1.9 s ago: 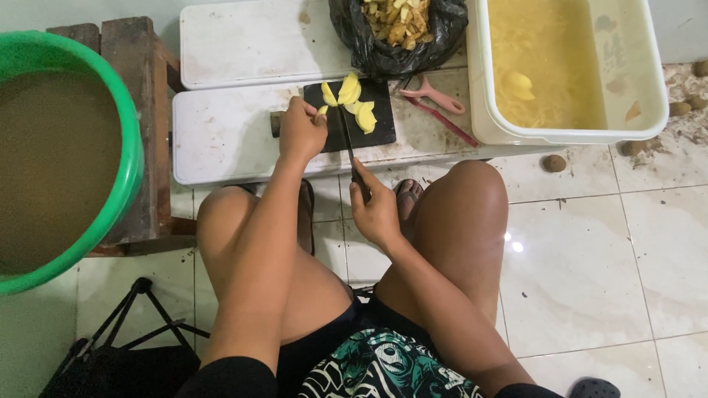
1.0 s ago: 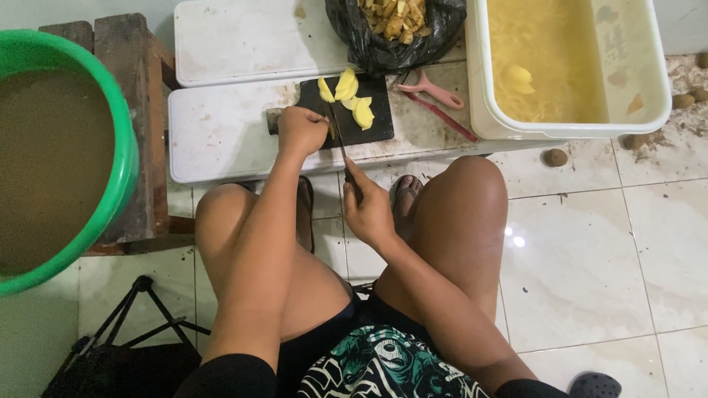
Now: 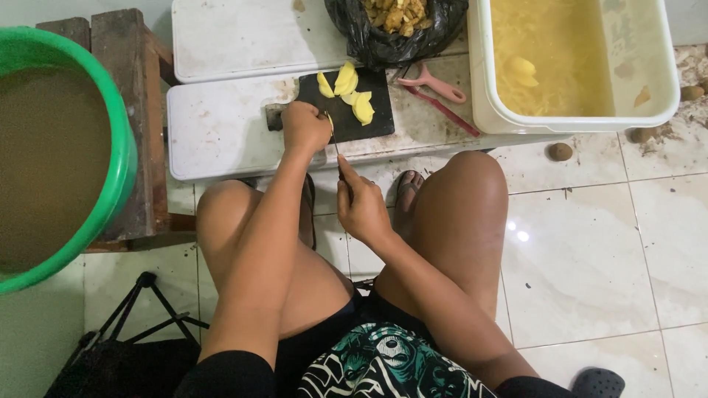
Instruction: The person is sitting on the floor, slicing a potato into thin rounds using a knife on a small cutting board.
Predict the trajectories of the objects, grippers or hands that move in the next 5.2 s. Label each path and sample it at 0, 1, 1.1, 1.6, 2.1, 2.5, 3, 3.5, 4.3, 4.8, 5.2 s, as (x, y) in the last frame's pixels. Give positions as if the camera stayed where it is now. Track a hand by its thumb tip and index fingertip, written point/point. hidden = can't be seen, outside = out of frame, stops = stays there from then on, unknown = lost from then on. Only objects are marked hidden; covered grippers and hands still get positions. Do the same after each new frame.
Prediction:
kitchen knife: (336, 149) (338, 146) (338, 148) (346, 159) (367, 144) (374, 144) (374, 140) (400, 123) (404, 116) (405, 111) (405, 105)
stack of potato slices: (362, 106) (362, 106) (362, 106) (362, 106) (362, 106) (362, 106) (368, 107) (370, 114) (371, 98) (372, 95) (373, 91)
left hand: (316, 121)/(315, 118) (320, 119)/(321, 117) (319, 120)/(320, 118) (324, 123)/(324, 119) (317, 114)/(312, 104) (352, 110)/(340, 91) (353, 79)/(323, 67) (331, 128)/(322, 117) (326, 136)/(320, 125) (328, 137)/(322, 122) (332, 130)/(324, 117)
right hand: (345, 182)/(341, 155) (347, 180)/(343, 154) (348, 186)/(344, 159) (357, 195)/(352, 169) (381, 186)/(372, 161) (385, 178)/(373, 155) (383, 178)/(386, 147) (433, 138)/(426, 124) (435, 125)/(426, 114) (438, 119)/(428, 107) (441, 120)/(430, 103)

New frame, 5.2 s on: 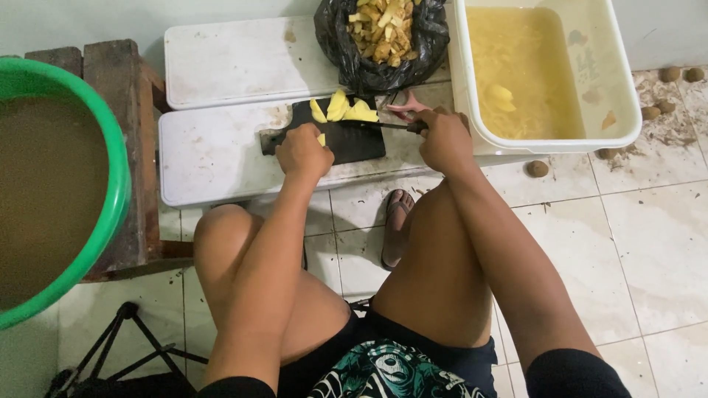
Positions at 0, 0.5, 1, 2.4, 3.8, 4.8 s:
kitchen knife: (393, 125) (387, 124) (349, 175) (347, 172) (349, 173) (352, 174)
left hand: (322, 149)/(314, 137) (324, 152)/(319, 137) (316, 152)/(318, 147) (324, 145)/(320, 151) (324, 147)/(324, 146) (325, 146)/(325, 148)
right hand: (427, 138)/(416, 123) (421, 139)/(414, 124) (360, 207)/(366, 193) (361, 205)/(355, 185) (364, 208)/(358, 188) (366, 210)/(361, 191)

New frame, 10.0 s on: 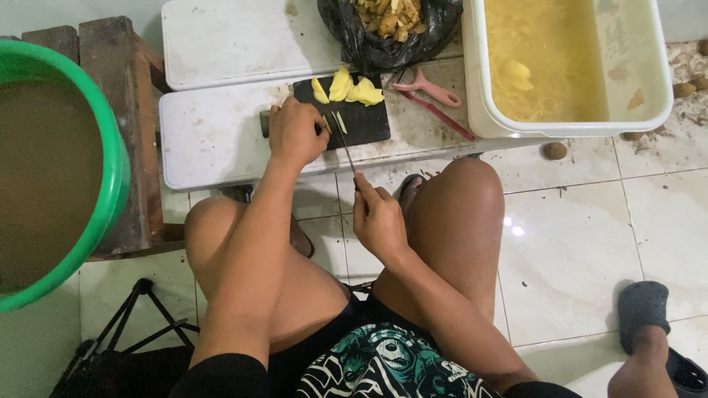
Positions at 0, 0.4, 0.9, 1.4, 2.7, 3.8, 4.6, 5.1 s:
kitchen knife: (347, 155) (341, 158) (340, 156) (342, 155) (347, 157) (363, 159) (372, 154) (367, 153)
left hand: (322, 131)/(321, 130) (320, 130)/(318, 126) (321, 129)/(319, 129) (308, 127)/(311, 126) (310, 124)/(313, 124) (334, 141)/(340, 136) (318, 101)/(313, 83) (323, 97)/(321, 77)
right hand: (360, 195)/(358, 173) (354, 195)/(350, 175) (353, 194)/(350, 173) (356, 193)/(352, 172) (361, 197)/(356, 175) (377, 196)/(370, 175) (386, 185)/(382, 165) (383, 187)/(379, 167)

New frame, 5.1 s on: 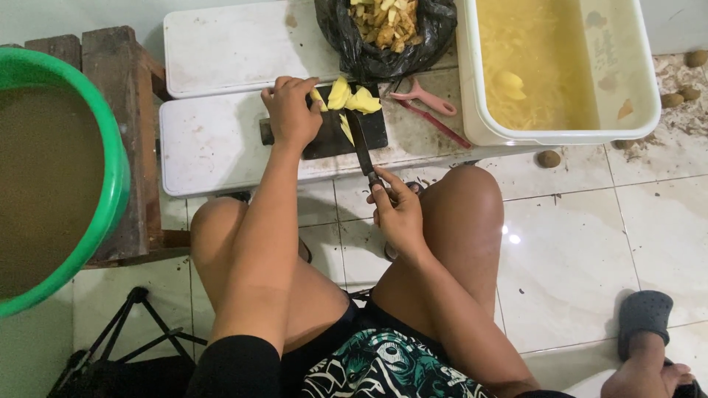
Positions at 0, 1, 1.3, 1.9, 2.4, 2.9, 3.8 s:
kitchen knife: (364, 157) (346, 163) (343, 163) (336, 166) stops
left hand: (320, 103)/(318, 83) (319, 134)/(317, 118) (320, 137)/(321, 139) (320, 143)/(315, 145) stops
right hand: (380, 190)/(375, 170) (361, 196)/(358, 175) (353, 199)/(354, 177) (349, 204)/(345, 181) stops

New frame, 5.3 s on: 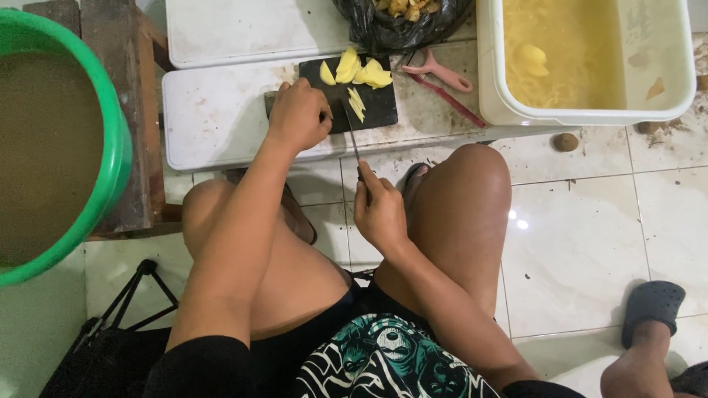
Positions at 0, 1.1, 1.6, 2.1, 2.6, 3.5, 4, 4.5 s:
kitchen knife: (354, 145) (352, 146) (353, 143) (365, 145) (367, 142) (370, 140) (353, 139) (346, 145)
peeled potato wedge: (326, 73) (326, 73) (326, 73) (326, 73) (326, 73) (317, 95) (319, 107) (328, 115)
left hand: (327, 120)/(323, 123) (317, 115)/(319, 115) (319, 104)/(325, 101) (351, 123)/(347, 117) (317, 89)/(323, 78) (321, 101)/(320, 96) (315, 122)/(326, 91) (322, 121)/(325, 99)
right hand: (364, 185)/(361, 161) (366, 187)/(362, 164) (369, 183)/(363, 162) (377, 185)/(368, 163) (375, 183)/(373, 156) (376, 174)/(377, 148) (366, 177)/(364, 154) (356, 177)/(354, 156)

